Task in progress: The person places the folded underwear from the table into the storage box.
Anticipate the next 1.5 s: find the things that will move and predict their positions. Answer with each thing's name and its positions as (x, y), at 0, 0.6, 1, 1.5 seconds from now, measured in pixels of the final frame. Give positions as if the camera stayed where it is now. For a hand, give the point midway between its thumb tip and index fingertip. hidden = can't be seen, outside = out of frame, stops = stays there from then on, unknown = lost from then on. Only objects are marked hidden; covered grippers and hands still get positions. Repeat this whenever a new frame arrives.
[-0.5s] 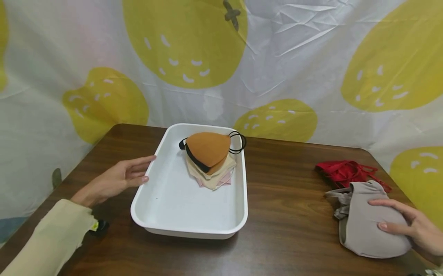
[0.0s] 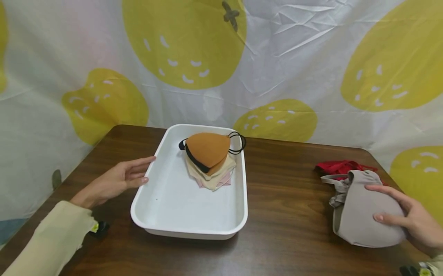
folded gray bra: (365, 212) (339, 197) (315, 191) (276, 184)
right hand: (362, 195) (339, 181) (316, 174) (281, 167)

